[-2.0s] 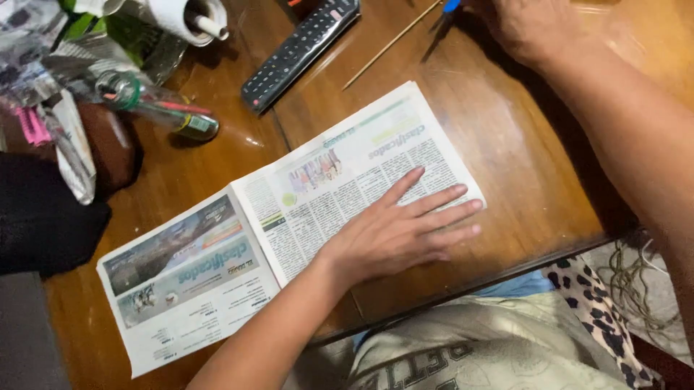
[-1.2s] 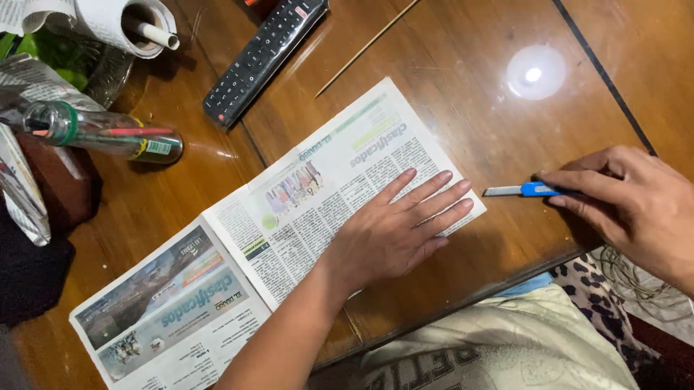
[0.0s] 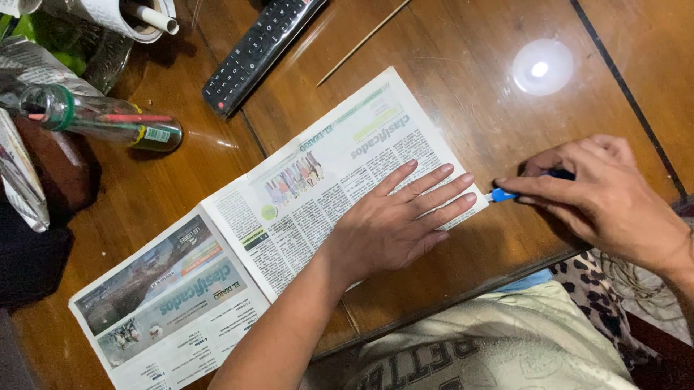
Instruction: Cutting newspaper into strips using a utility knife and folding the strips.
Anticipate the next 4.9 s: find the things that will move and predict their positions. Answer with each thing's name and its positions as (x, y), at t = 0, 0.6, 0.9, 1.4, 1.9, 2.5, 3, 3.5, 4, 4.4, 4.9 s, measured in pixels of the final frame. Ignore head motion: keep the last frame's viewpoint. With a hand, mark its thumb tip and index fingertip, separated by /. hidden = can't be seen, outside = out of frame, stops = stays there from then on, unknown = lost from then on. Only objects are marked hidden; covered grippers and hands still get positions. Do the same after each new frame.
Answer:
blue utility knife: (523, 188) (530, 193) (544, 180) (544, 171) (534, 179) (541, 176) (522, 193) (496, 225) (415, 271) (405, 269) (403, 269)
newspaper sheet with clasificados heading and landscape photo: (262, 241) (262, 241) (262, 241) (262, 241) (262, 241) (262, 241) (262, 241) (261, 241) (256, 244) (244, 253) (257, 251)
left hand: (445, 231)/(471, 201) (448, 225)/(469, 196) (446, 224)/(468, 192) (448, 227)/(463, 179) (446, 228)/(472, 188) (448, 228)/(470, 187) (448, 223)/(472, 195) (445, 217)/(472, 190) (444, 231)/(466, 193) (334, 269)/(336, 262) (268, 302)/(282, 279)
right hand: (532, 204)/(505, 182) (539, 204)/(519, 186) (552, 188)/(540, 168) (553, 181)/(545, 158) (537, 191)/(529, 164) (555, 184)/(540, 158) (532, 209)/(517, 186) (505, 235)/(491, 211) (429, 281)/(410, 261) (409, 275)/(399, 258) (410, 280)/(398, 260)

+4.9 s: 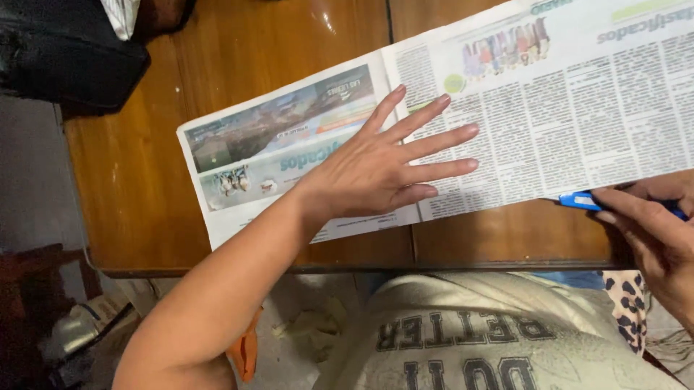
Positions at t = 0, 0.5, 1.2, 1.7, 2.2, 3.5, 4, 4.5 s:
blue utility knife: (602, 202) (502, 224) (377, 246) (369, 246) (353, 251) (220, 276) hidden hidden
newspaper sheet with clasificados heading and landscape photo: (423, 132) (414, 137) (407, 139) (369, 148) (335, 166) (319, 157) (398, 125) (398, 125)
left hand: (437, 188)/(475, 164) (440, 194)/(479, 169) (436, 192)/(464, 170) (338, 190)/(358, 188) (273, 240)/(319, 207) (290, 221)/(295, 205) (253, 238)/(282, 213) (356, 100)/outside
right hand: (605, 216)/(601, 189) (507, 235)/(499, 209) (387, 254)/(372, 232) (377, 256)/(366, 236) (358, 260)/(347, 240) (240, 286)/(218, 267) unknown

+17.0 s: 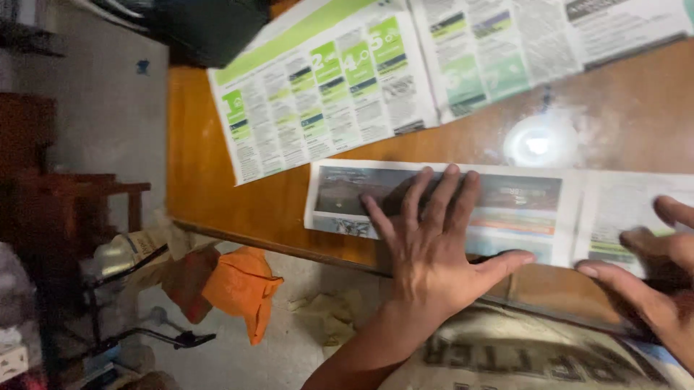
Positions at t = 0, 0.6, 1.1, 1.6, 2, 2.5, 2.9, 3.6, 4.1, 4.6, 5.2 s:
newspaper sheet with clasificados heading and landscape photo: (558, 217) (595, 213) (560, 215) (548, 226) (540, 220) (551, 217) (557, 219) (548, 216) (522, 213) (598, 218) outside
left hand: (527, 260)/(474, 175) (550, 263)/(456, 166) (430, 242)/(368, 178) (502, 265)/(494, 263) (522, 271)/(514, 277) (433, 260)/(424, 258) (312, 239)/(307, 237) (284, 230)/(273, 227) (263, 227)/(252, 227) unknown
right hand: (594, 275)/(629, 241) (631, 269)/(688, 191) unknown

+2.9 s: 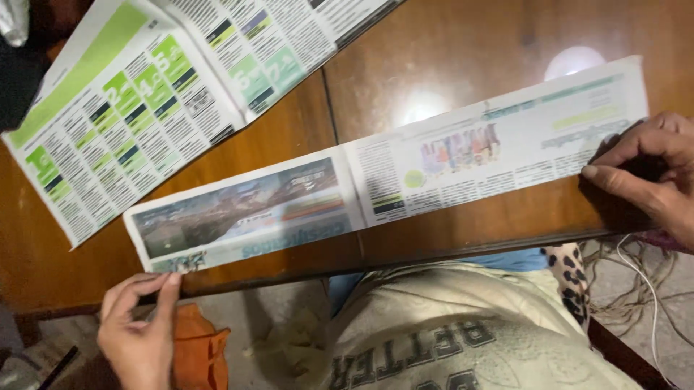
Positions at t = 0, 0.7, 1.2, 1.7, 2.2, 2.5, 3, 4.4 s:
newspaper sheet with clasificados heading and landscape photo: (374, 180) (374, 180) (365, 185) (399, 169) (469, 136) (457, 129) (464, 127) (463, 126)
left hand: (172, 276)/(166, 276) (147, 277)/(134, 278) (139, 282)/(127, 287) unknown
right hand: (589, 171)/(604, 174) (635, 159)/(657, 160) (655, 155)/(673, 157) outside outside outside outside outside

